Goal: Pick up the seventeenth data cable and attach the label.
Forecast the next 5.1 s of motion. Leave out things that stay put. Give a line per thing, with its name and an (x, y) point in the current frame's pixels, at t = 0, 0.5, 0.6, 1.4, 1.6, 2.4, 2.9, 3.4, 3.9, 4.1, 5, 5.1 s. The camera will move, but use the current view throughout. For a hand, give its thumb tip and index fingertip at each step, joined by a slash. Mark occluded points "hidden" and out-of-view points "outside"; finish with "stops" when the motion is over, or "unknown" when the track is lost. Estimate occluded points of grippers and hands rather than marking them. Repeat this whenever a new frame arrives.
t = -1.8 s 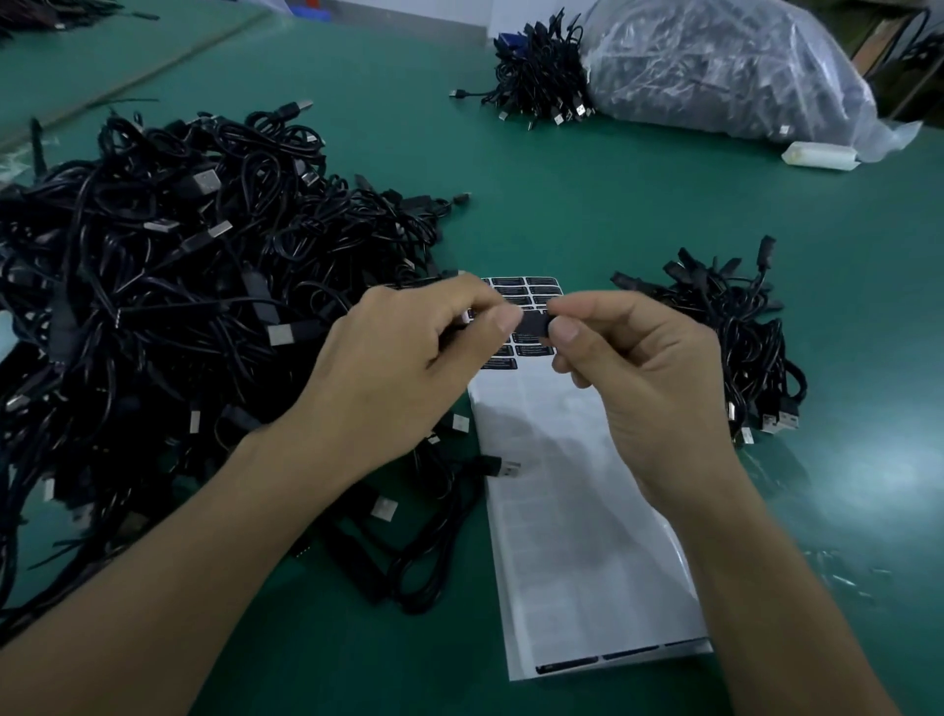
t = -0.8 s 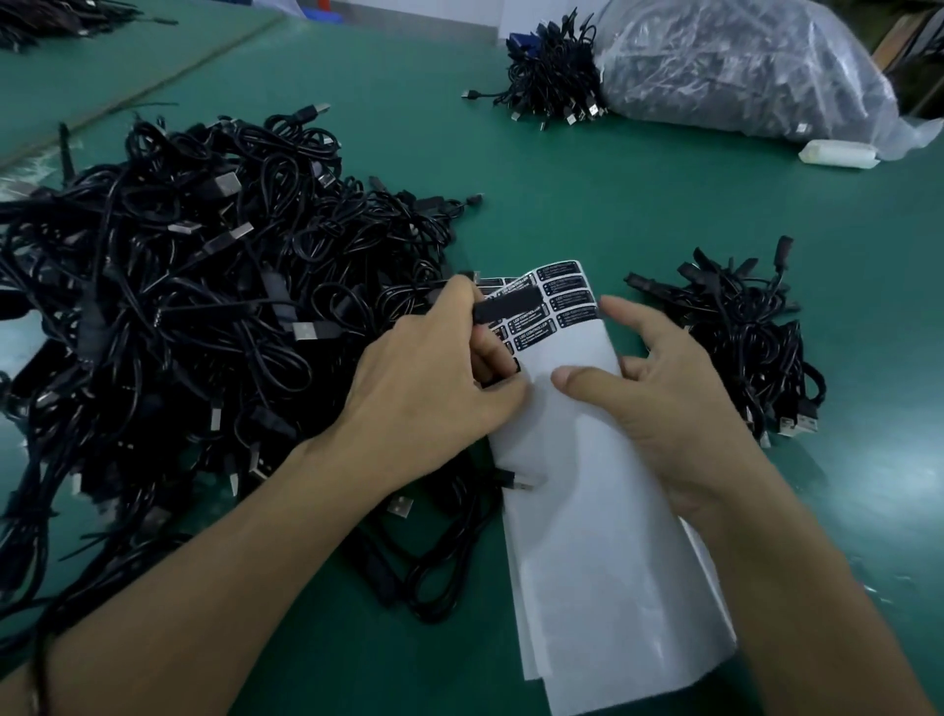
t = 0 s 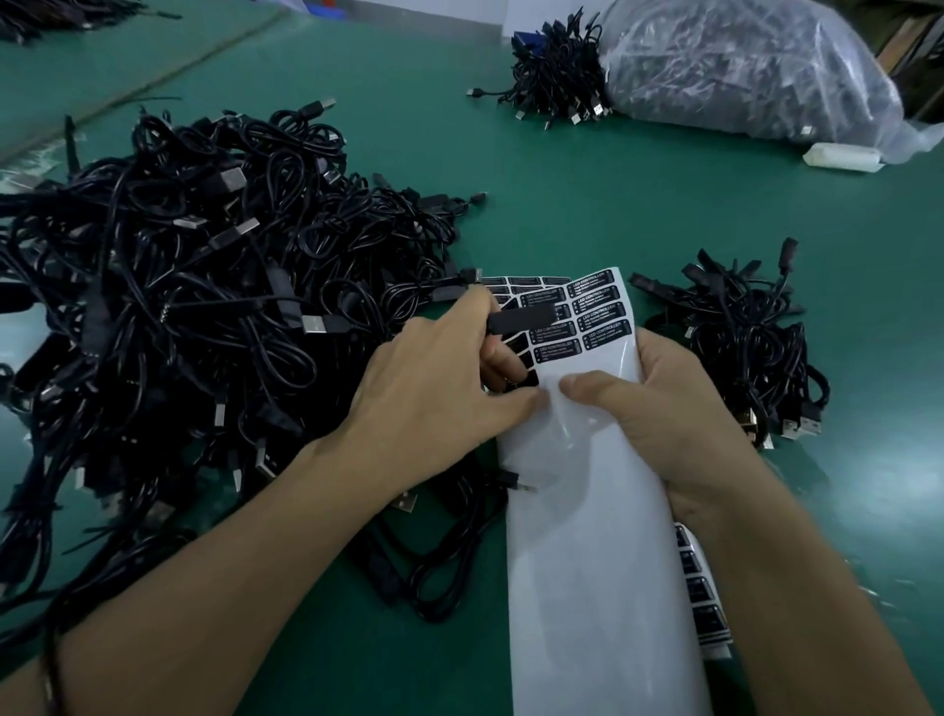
black USB data cable: (516, 319) (514, 312) (513, 310) (506, 299) (489, 287) (475, 276) (475, 275) (482, 280) (498, 294) (521, 323) (551, 339) (552, 326)
small black label sticker: hidden hidden hidden hidden hidden hidden (539, 340) (541, 347) (604, 264) (600, 253) (624, 263) (614, 273)
left hand: (547, 391)/(497, 351) (543, 386)/(499, 352) (540, 386)/(492, 352) (512, 355)/(478, 347) (499, 348)/(467, 339) (512, 352)/(461, 330) (514, 354)/(462, 321) (521, 361)/(469, 323) (512, 300)/(509, 337) (524, 328)/(505, 348) (541, 350)/(543, 380) (538, 339)/(549, 360)
right hand: (556, 382)/(562, 353) (543, 383)/(548, 357) (543, 384)/(544, 362) (552, 377)/(555, 344) (560, 372)/(595, 316) (530, 366)/(536, 369) (545, 340)/(542, 356) (545, 335)/(544, 343) (583, 305)/(603, 271) (554, 319)/(601, 256) (571, 313)/(628, 272) (592, 301)/(620, 283)

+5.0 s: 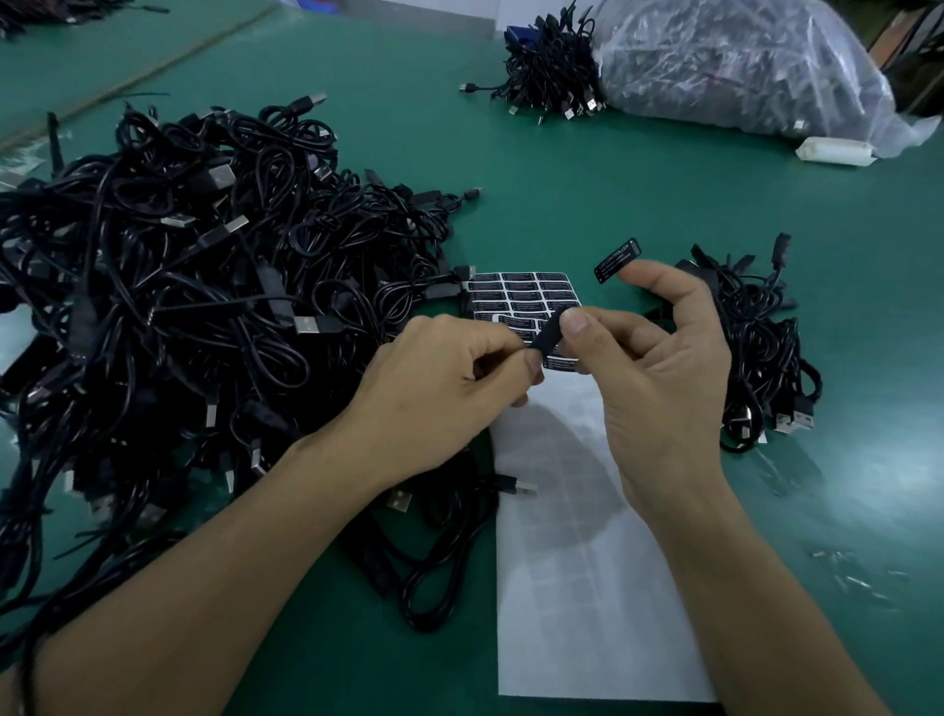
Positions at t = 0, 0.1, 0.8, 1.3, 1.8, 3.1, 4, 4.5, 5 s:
small black label sticker: (617, 260) (607, 270) (547, 313) (544, 314) (544, 315) (542, 311) (549, 312) (555, 326) (540, 335)
left hand: (534, 347)/(537, 378) (531, 337)/(543, 358) (542, 344)/(539, 366) (537, 344)/(537, 369) (540, 347)/(537, 370) (516, 338)/(536, 360) (524, 345)/(535, 363) (530, 361)/(535, 364) (524, 355)/(536, 357)
right hand: (564, 311)/(620, 269) (585, 298)/(613, 280) (552, 322)/(547, 332) (547, 325)/(542, 331) (550, 321)/(542, 328) (541, 325)/(539, 328) (541, 321)/(569, 270) (540, 333)/(538, 287) (545, 344)/(532, 321)

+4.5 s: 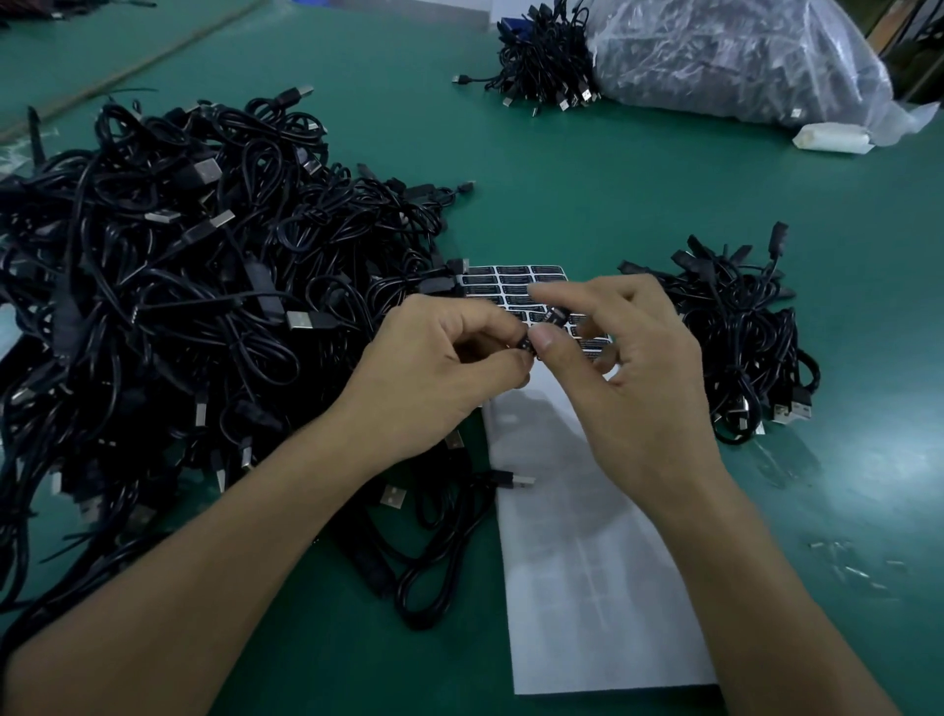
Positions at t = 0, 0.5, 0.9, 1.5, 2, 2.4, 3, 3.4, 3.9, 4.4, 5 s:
right hand: (536, 326)/(532, 279) (541, 337)/(527, 314) (535, 330)/(549, 268) (552, 318)/(602, 276) (547, 324)/(599, 287) (544, 321)/(598, 291) (543, 323)/(594, 293) (541, 321)/(591, 295) (532, 325)/(583, 303) (529, 325)/(575, 292) (554, 314)/(606, 287)

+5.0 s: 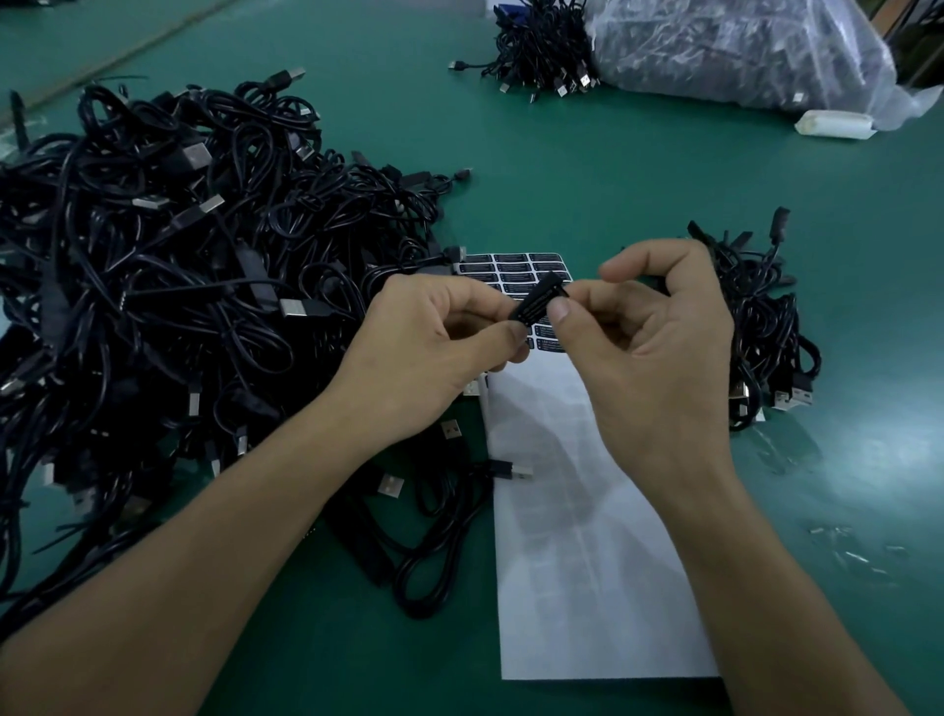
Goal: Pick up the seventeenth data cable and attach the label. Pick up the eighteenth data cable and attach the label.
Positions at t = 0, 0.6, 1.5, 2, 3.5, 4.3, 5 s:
black USB data cable: (525, 313) (525, 316) (522, 319) (529, 311) (427, 338) (589, 330) (710, 314)
small black label sticker: (538, 300) (538, 302) (543, 302) (547, 303) (440, 192) (569, 82) hidden
left hand: (520, 329)/(531, 331) (522, 331)/(530, 333) (515, 330)/(525, 331) (511, 327)/(526, 333) (442, 214)/(448, 226) (355, 165)/(433, 195) (562, 429)/(522, 328)
right hand: (551, 298)/(604, 269) (547, 300)/(600, 274) (528, 309)/(592, 296) (521, 309)/(586, 282) (401, 406)/(420, 355) (570, 273)/(555, 288) (721, 230)/(701, 236)

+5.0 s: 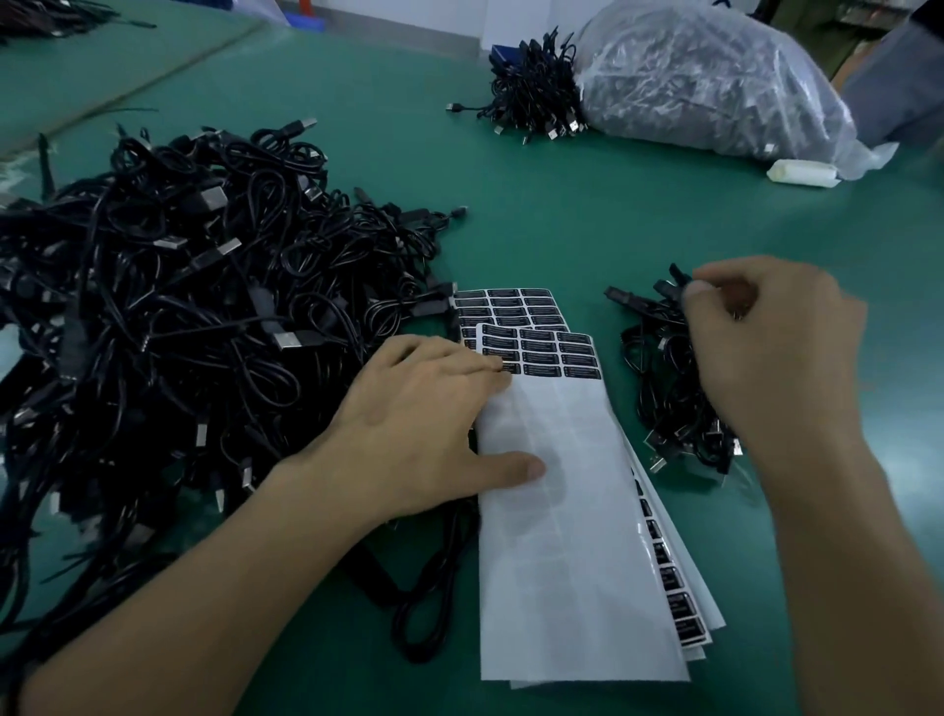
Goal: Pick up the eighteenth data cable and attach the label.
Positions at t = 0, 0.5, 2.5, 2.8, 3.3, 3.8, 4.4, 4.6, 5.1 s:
black USB data cable: hidden hidden (379, 234) (427, 244) (525, 356) (541, 369) (489, 329) (500, 319) (504, 311)
white backing sheet with black labels: (563, 495) (563, 495) (563, 495) (563, 495) (563, 495) (572, 503) (583, 502) (586, 497) (570, 517)
left hand: (556, 463)/(517, 363) (421, 319)/(415, 285) (327, 200)/(404, 193) (412, 243)/(425, 260) (534, 352)/(523, 373) (528, 361)/(504, 379) (487, 336)/(467, 339) (494, 326)/(486, 332) (562, 365)/(537, 352)
right hand: (702, 279)/(683, 283) (533, 387)/(545, 349) (494, 359)/(466, 377) (575, 318)/(563, 329) (546, 341)/(528, 377) (549, 385)/(588, 367) (537, 390)/(580, 395) (556, 376)/(576, 354) (542, 395)/(539, 411)

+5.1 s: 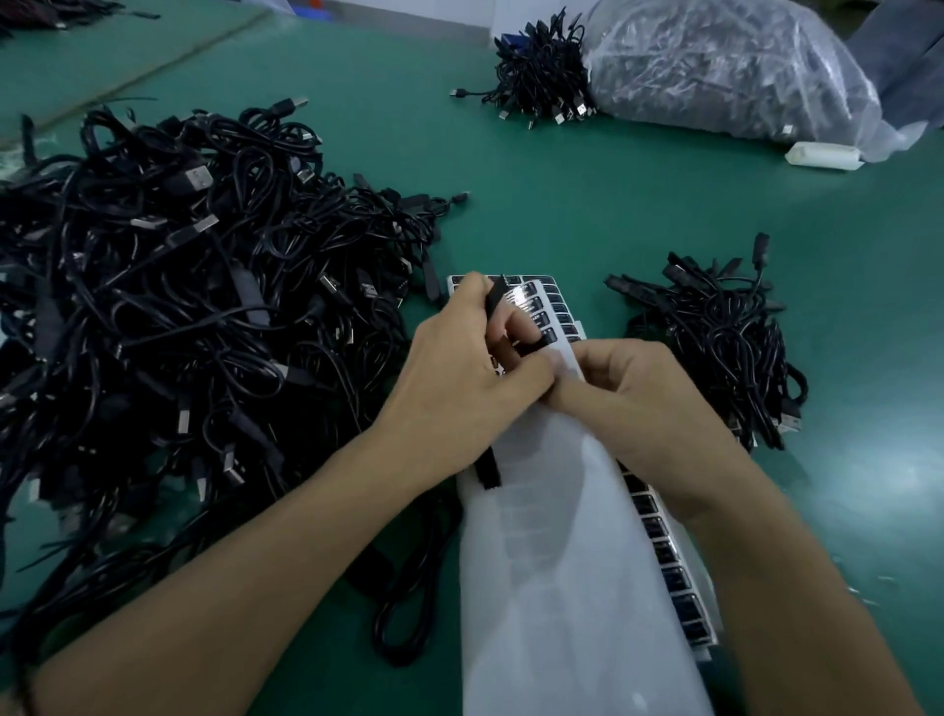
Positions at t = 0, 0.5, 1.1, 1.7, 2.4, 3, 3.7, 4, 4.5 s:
black USB data cable: (496, 294) (532, 344) (508, 326) (506, 325) (479, 308) (461, 303) (465, 306) (463, 307) (482, 313)
white backing sheet with black labels: (561, 509) (544, 524) (543, 527) (544, 530) (547, 527) (537, 530) (543, 529) stops
small black label sticker: hidden hidden hidden hidden hidden (535, 368) (541, 336) (539, 337) (586, 305)
left hand: (557, 352)/(529, 337) (577, 430)/(515, 379) (553, 383)/(488, 369) (555, 385)/(489, 369) (506, 366)/(468, 354) (508, 351)/(461, 344) (524, 358)/(467, 343) (523, 358)/(465, 342) (535, 355)/(479, 354)
right hand: (537, 384)/(536, 400) (584, 378)/(575, 381) (564, 376)/(550, 397) (550, 363)/(547, 404) (588, 375)/(587, 405) (526, 373)/(535, 357) (549, 342)/(540, 353) (544, 336)/(541, 343) (585, 313)/(582, 313)

